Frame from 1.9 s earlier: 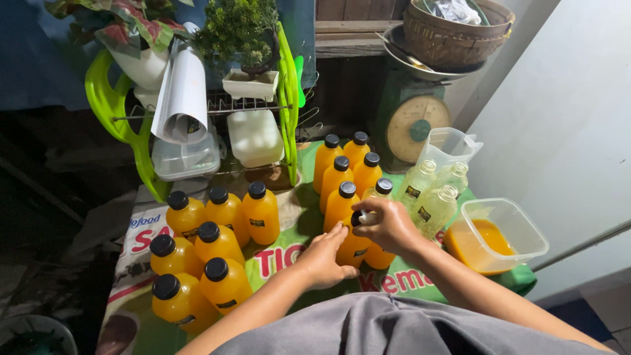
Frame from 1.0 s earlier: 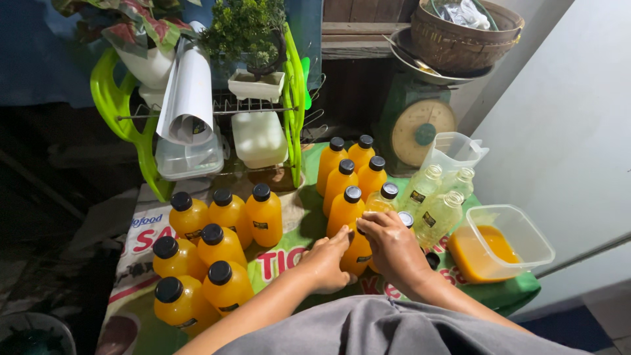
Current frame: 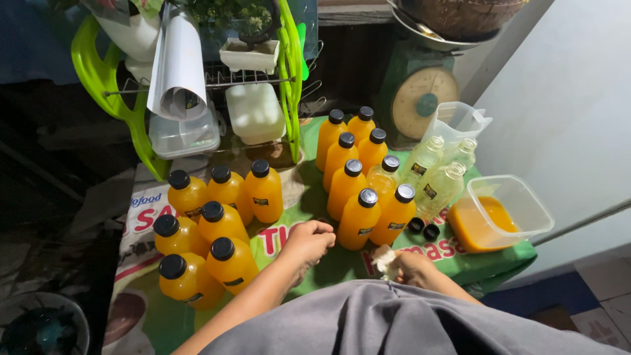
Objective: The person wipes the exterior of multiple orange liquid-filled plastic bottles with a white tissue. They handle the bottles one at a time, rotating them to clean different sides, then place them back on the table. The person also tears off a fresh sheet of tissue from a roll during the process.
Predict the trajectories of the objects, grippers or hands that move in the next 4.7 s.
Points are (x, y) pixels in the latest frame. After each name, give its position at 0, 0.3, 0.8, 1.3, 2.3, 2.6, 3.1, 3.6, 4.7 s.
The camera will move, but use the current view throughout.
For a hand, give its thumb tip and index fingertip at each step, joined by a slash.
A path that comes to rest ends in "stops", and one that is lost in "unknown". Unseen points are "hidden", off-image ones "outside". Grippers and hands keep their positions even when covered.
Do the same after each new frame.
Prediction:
left hand: (333, 237)/(334, 232) (338, 230)/(331, 219) (447, 186)/(418, 119) (474, 297)/(434, 260) unknown
right hand: (386, 263)/(380, 253) (392, 249)/(391, 242) (470, 174)/(499, 96) (466, 283)/(464, 190) unknown

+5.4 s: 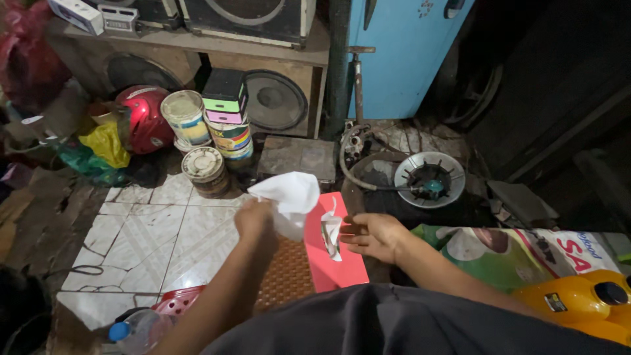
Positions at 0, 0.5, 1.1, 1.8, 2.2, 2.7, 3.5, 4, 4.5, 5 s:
white tissue sheet: (289, 199) (277, 211) (287, 217) (276, 189) (283, 248) (308, 260) (361, 285) outside outside outside
white tissue sheet: (331, 235) (333, 225) (342, 221) (321, 206) (307, 234) (340, 260) (372, 313) outside outside outside
left hand: (268, 197)/(268, 194) (262, 209)/(261, 203) (270, 217)/(271, 206) (299, 196)/(318, 198) (307, 207)/(326, 208) (315, 212)/(330, 212) (340, 243)/(364, 265) outside outside outside
right hand: (355, 219)/(345, 221) (325, 243)/(325, 237) (357, 199)/(359, 189) (288, 254)/(260, 236) (307, 216)/(307, 178) (343, 233)/(353, 217) (410, 284)/(398, 267) outside outside outside

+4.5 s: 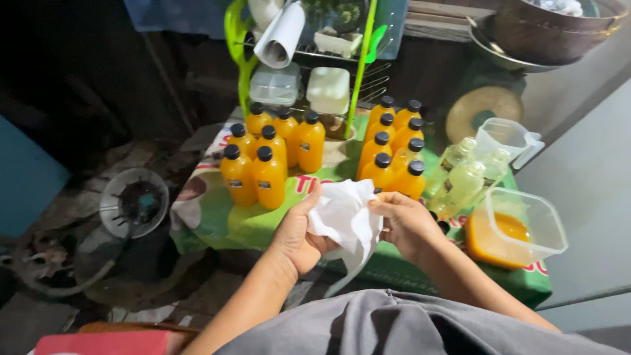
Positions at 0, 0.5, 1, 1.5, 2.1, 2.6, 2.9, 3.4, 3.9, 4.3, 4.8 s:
white tissue sheet: (337, 214) (356, 220) (428, 227) (414, 233) (433, 203) (420, 186) (368, 166) (313, 145) (298, 150) (279, 131) (333, 156)
white tissue sheet: (357, 237) (437, 250) (426, 254) (426, 209) (421, 214) (418, 217) stops
left hand: (315, 187)/(337, 192) (353, 209)/(353, 198) (379, 191)/(371, 190) (367, 198)/(363, 198) (425, 196)/(417, 207) (397, 172)/(383, 177) (351, 133)/(354, 135) (307, 130)/(290, 89) (282, 113)/(291, 104) (278, 106)/(278, 102) (263, 139)/(259, 119)
right hand: (374, 205)/(373, 203) (443, 203)/(435, 201) (435, 220)/(425, 224) (407, 212)/(400, 219) (461, 172)/(445, 170) (460, 156)/(424, 165) (407, 161)/(400, 152) (369, 126)/(375, 122) (336, 139)/(338, 136) (319, 118)/(335, 96) (338, 140)/(336, 141)

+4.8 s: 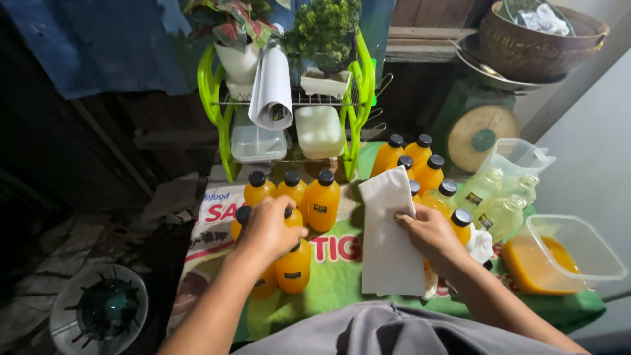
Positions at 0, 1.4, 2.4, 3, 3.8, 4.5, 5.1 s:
orange juice bottle with black cap: (293, 265) (297, 259) (327, 268) (332, 223) (328, 219) stops
white tissue sheet: (390, 234) (343, 238) (357, 246) (357, 170) (361, 171) (365, 224) (341, 176)
left hand: (305, 231)/(292, 205) (311, 253)/(289, 228) (343, 275)/(326, 244) (348, 220)/(329, 191) (345, 214)/(322, 189) (347, 221)/(325, 191) (343, 223)/(321, 193)
right hand: (395, 215)/(386, 213) (350, 229)/(347, 222) (358, 230)/(350, 243) (349, 194)/(327, 202) (356, 189)/(342, 211) (372, 197)/(364, 180) (354, 218)/(344, 182)

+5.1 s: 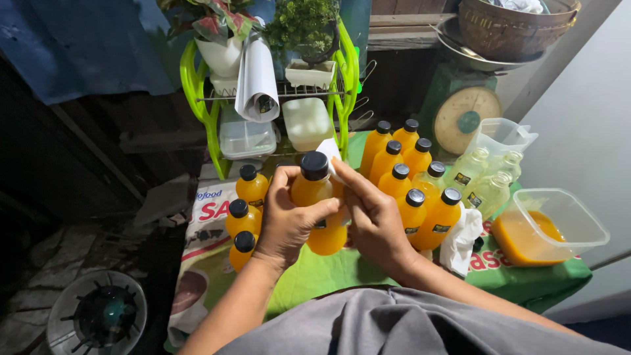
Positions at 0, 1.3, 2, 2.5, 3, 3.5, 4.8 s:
orange juice bottle with black cap: (320, 205) (332, 203) (305, 193) (311, 215) (313, 220) (325, 212) (316, 201)
white tissue sheet: (331, 158) (358, 242) (337, 241) (332, 174) (343, 216) (339, 269) (348, 246)
left hand: (336, 202)/(313, 175) (372, 215)/(315, 161) (319, 196)/(302, 161) (327, 221)/(310, 182) (331, 225)/(315, 188) (346, 223)/(334, 177) (340, 198)/(306, 164)
right hand: (347, 198)/(335, 164) (361, 219)/(340, 222) (351, 223)/(339, 221) (329, 192)/(321, 182) (343, 191)/(331, 193) (336, 240)/(324, 248) (358, 213)/(349, 213)

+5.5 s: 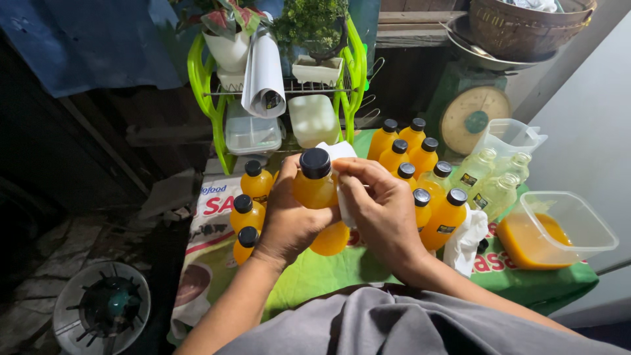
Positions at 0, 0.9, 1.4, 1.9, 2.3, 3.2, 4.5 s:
orange juice bottle with black cap: (321, 202) (339, 195) (349, 180) (319, 185) (321, 192) (323, 191) (317, 198)
white tissue sheet: (342, 168) (346, 249) (356, 242) (350, 229) (351, 148) (354, 238) (361, 188)
left hand: (348, 206)/(323, 161) (366, 207)/(350, 155) (377, 205)/(335, 146) (345, 193)/(311, 151) (337, 195)/(318, 155) (351, 204)/(328, 154) (344, 207)/(313, 168)
right hand: (345, 177)/(332, 169) (361, 215)/(338, 220) (365, 218)/(354, 219) (354, 214)/(354, 215) (341, 167)/(331, 155) (348, 220)/(339, 219) (372, 184)/(359, 180)

